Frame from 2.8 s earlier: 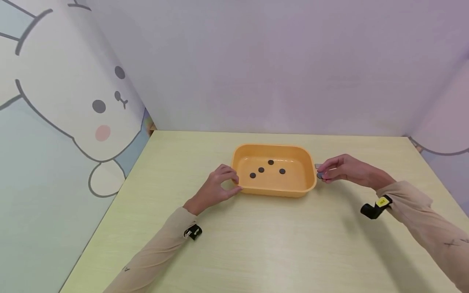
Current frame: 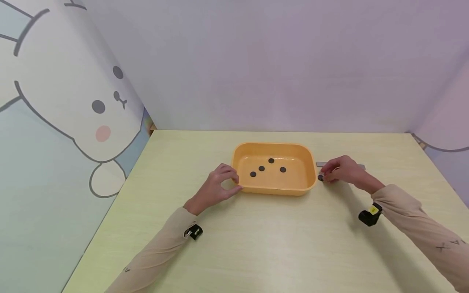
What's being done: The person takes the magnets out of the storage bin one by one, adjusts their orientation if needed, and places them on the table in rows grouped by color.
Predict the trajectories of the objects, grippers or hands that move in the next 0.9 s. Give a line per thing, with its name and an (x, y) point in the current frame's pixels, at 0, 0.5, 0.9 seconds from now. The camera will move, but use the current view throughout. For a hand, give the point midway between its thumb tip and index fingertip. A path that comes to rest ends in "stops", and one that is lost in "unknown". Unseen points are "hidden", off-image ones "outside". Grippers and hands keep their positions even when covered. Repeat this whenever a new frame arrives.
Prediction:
right hand: (326, 176) (330, 171) (329, 166)

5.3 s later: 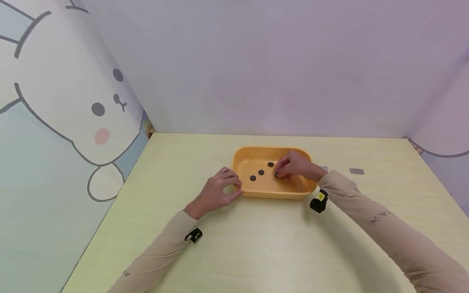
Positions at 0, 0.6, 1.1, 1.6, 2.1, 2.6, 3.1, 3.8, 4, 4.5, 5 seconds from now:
black round magnet: (277, 174) (283, 174) (289, 174) (298, 171) (308, 171) (318, 172) (326, 175) (331, 178) (331, 178) (335, 179) (335, 180)
right hand: (278, 175) (284, 173) (291, 174) (301, 172) (312, 173) (321, 173) (329, 176) (335, 179) (336, 180) (339, 180) (340, 182)

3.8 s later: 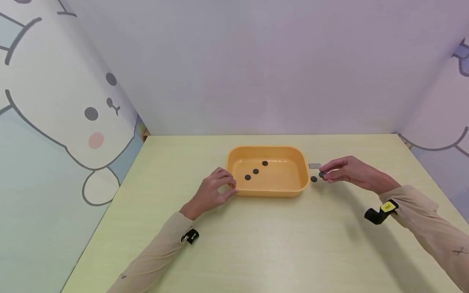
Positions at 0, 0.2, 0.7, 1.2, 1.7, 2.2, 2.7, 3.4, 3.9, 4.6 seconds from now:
right hand: (326, 175) (328, 177) (331, 177) (332, 178) (330, 178) (329, 179) (329, 180) (329, 178) (325, 169) (311, 161)

